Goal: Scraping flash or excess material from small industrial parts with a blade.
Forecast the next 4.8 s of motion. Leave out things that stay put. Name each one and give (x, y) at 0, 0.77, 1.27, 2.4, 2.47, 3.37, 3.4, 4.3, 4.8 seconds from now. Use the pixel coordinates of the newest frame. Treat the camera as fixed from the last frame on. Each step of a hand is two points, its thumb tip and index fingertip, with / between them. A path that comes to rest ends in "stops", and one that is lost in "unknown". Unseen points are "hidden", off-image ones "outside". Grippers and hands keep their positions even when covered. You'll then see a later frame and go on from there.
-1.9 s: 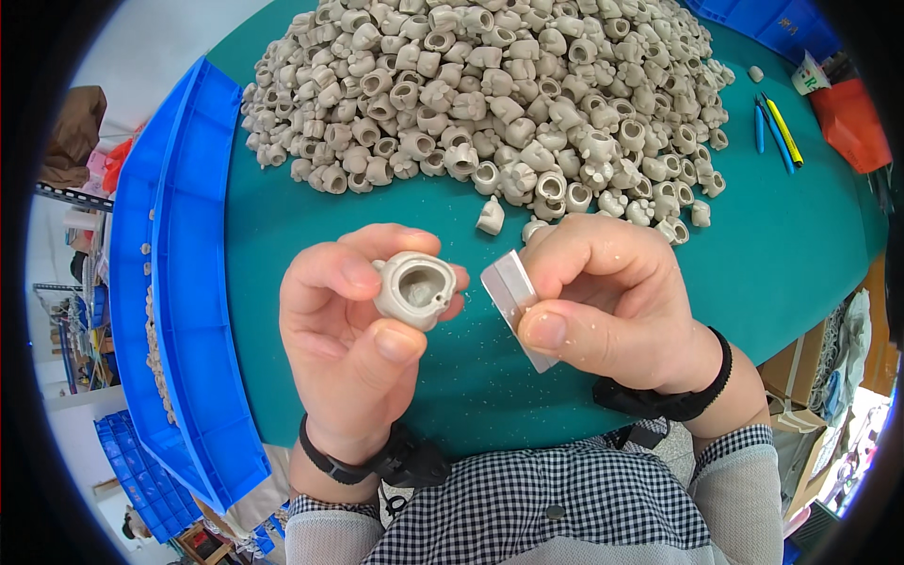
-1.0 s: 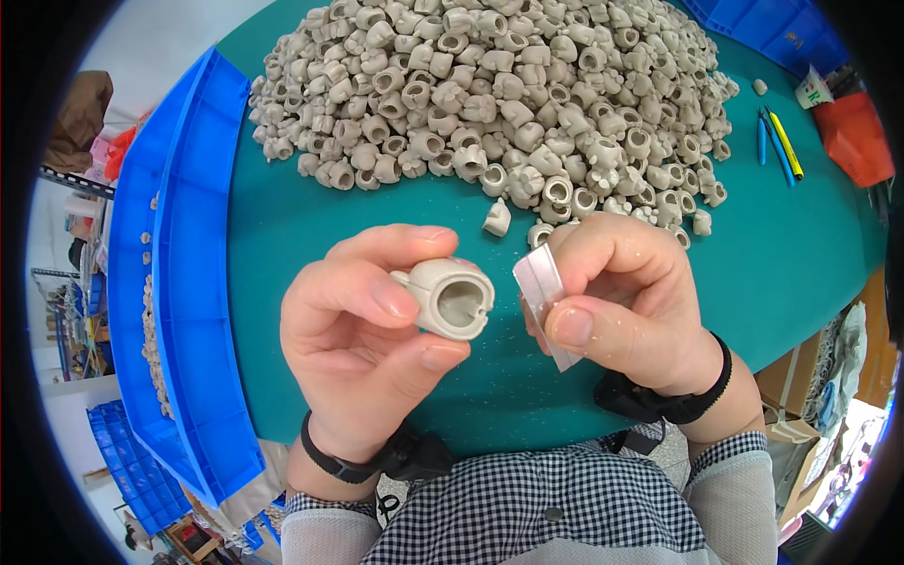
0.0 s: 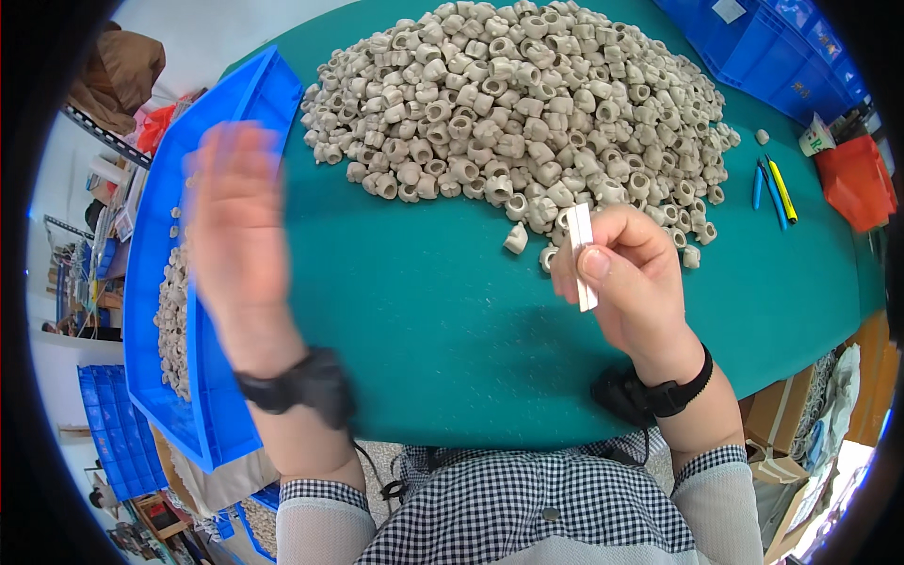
flat metal scraper blade: (582, 257) (581, 246) (563, 260) (542, 278) (538, 281) (525, 286) (526, 285) (520, 282) (534, 305)
small hollow beige molded part: (516, 239) (510, 243) (487, 250) (479, 267) stops
left hand: (209, 186)/(239, 140) (493, 263)/(500, 209) (469, 259)/(482, 207) (452, 272)/(468, 230) (452, 274)/(468, 237) (455, 271)/(474, 235) (455, 271)/(475, 235) (466, 277)/(459, 258) (459, 278)/(470, 238)
right hand: (585, 261)/(583, 258) (591, 248)/(591, 249) (574, 266)/(576, 265) (555, 296)/(559, 290) (550, 300)/(554, 294) (540, 303)/(549, 299) (541, 302)/(549, 298) (543, 297)/(545, 292) (549, 314)/(552, 312)

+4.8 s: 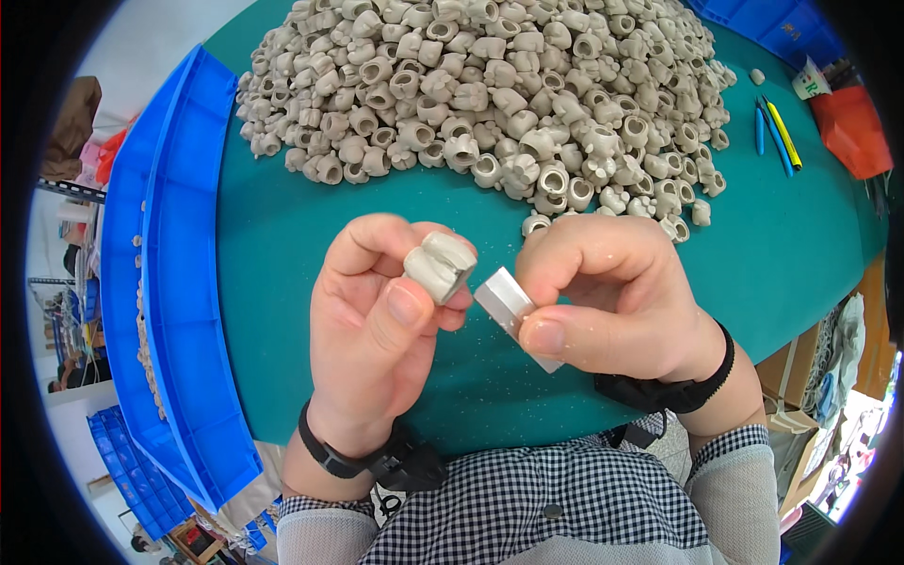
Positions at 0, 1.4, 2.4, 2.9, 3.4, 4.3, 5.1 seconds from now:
flat metal scraper blade: (516, 316) (505, 285) (510, 298) (506, 294) (503, 295) (548, 251) (562, 220)
small hollow beige molded part: (439, 267) (443, 275) (443, 287) (420, 278) (425, 285) hidden hidden
small hollow beige molded part: (376, 162) (376, 162) (376, 162) (376, 162) (376, 162) (376, 162) (445, 191)
left hand: (401, 300)/(417, 232) (459, 363)/(386, 267) (457, 359)/(387, 282) (439, 355)/(358, 277) (455, 339)/(361, 296) (70, 319)/(80, 255) (433, 205)/(429, 153)
right hand: (538, 328)/(542, 324) (519, 311)/(532, 302) (526, 322)/(529, 306) (522, 327)/(526, 312) (517, 318)/(534, 316) (550, 256)/(561, 255) (571, 220)/(570, 228)

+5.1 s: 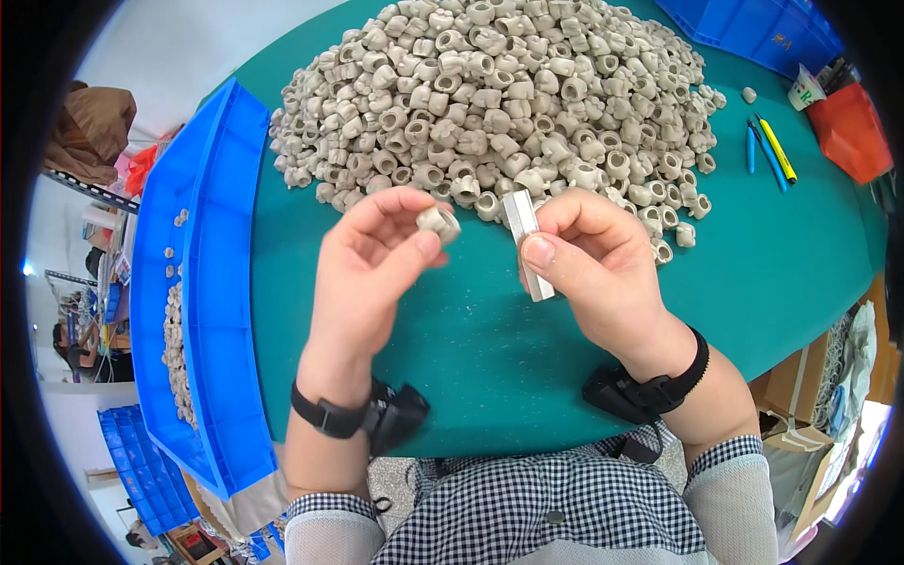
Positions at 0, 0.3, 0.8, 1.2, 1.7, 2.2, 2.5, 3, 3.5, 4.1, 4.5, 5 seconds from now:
flat metal scraper blade: (528, 246) (519, 255) (493, 288) (486, 294) (484, 295) (484, 295) (484, 296) (483, 297) (501, 294) (501, 291) (502, 295) (494, 293)
small hollow beige molded part: (438, 226) (458, 267) (442, 286) (441, 287) (438, 289) (437, 289) (437, 288) (436, 290) (435, 287) (429, 289) (430, 295) (429, 278)
left hand: (435, 237)/(432, 195) (434, 291)/(449, 229) (434, 316)/(419, 247) unknown
right hand: (535, 246)/(537, 252) (527, 259)/(533, 262) (505, 305)/(512, 301) (498, 321)/(501, 310) (499, 314)/(505, 310) (498, 321)/(499, 307) (499, 323)/(500, 308) (497, 317)/(501, 310) (510, 298)/(513, 302) (509, 296)/(513, 295) (511, 303)/(515, 301) (500, 302)/(508, 298)

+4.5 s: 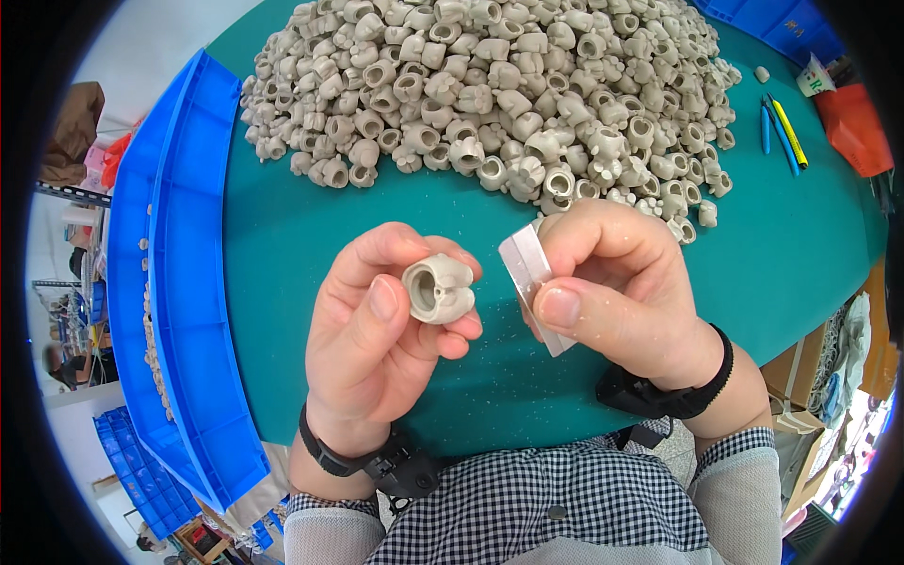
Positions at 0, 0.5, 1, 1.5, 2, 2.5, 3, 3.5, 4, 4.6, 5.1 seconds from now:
flat metal scraper blade: (537, 290) (524, 287) (508, 287) (510, 283) (508, 283) (507, 281) (548, 286) (544, 291) (503, 293) stops
small hollow beige molded part: (439, 288) (438, 267) (452, 270) (454, 277) (457, 283) (465, 285) (450, 274) (449, 286) stops
left hand: (367, 282)/(416, 230) (394, 295)/(407, 210) (427, 321)/(412, 243) (446, 331)/(402, 272) (454, 333)/(406, 281) (458, 337)/(418, 278) (436, 316)/(400, 263) (420, 322)/(404, 256) (438, 342)/(392, 282) (449, 338)/(399, 280) (458, 342)/(398, 298)
right hand: (549, 301)/(551, 297) (533, 299)/(542, 292) (524, 320)/(530, 310) (522, 316)/(530, 300) (524, 310)/(536, 300) (529, 305)/(539, 302) (564, 288)/(555, 290) (557, 297)/(551, 291) (522, 316)/(538, 314) stops

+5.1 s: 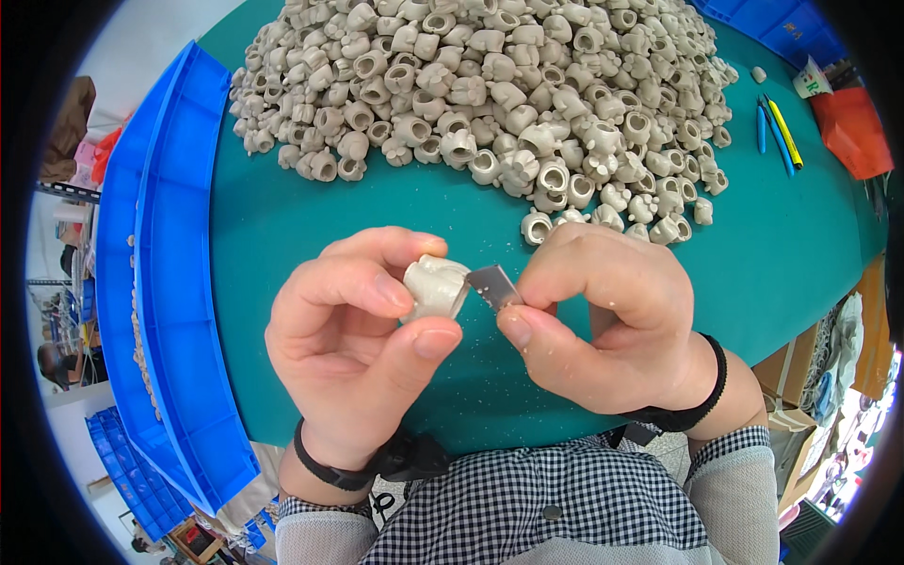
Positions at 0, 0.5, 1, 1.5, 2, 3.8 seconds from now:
flat metal scraper blade: (496, 290) (502, 297) (514, 284) (539, 283) (547, 303) (569, 252)
small hollow beige molded part: (436, 288) (452, 301) (452, 288) (443, 291) (447, 316) (62, 331)
left hand: (451, 342)/(388, 295) (462, 351)/(402, 293) (436, 325)/(404, 268) (370, 268)/(405, 238) (414, 327)/(444, 261) (68, 310)/(78, 250)
right hand: (519, 312)/(537, 311) (529, 315)/(536, 314) (528, 312)/(545, 308) (551, 300)/(564, 282) (563, 332)/(576, 313) (569, 249)/(580, 246)

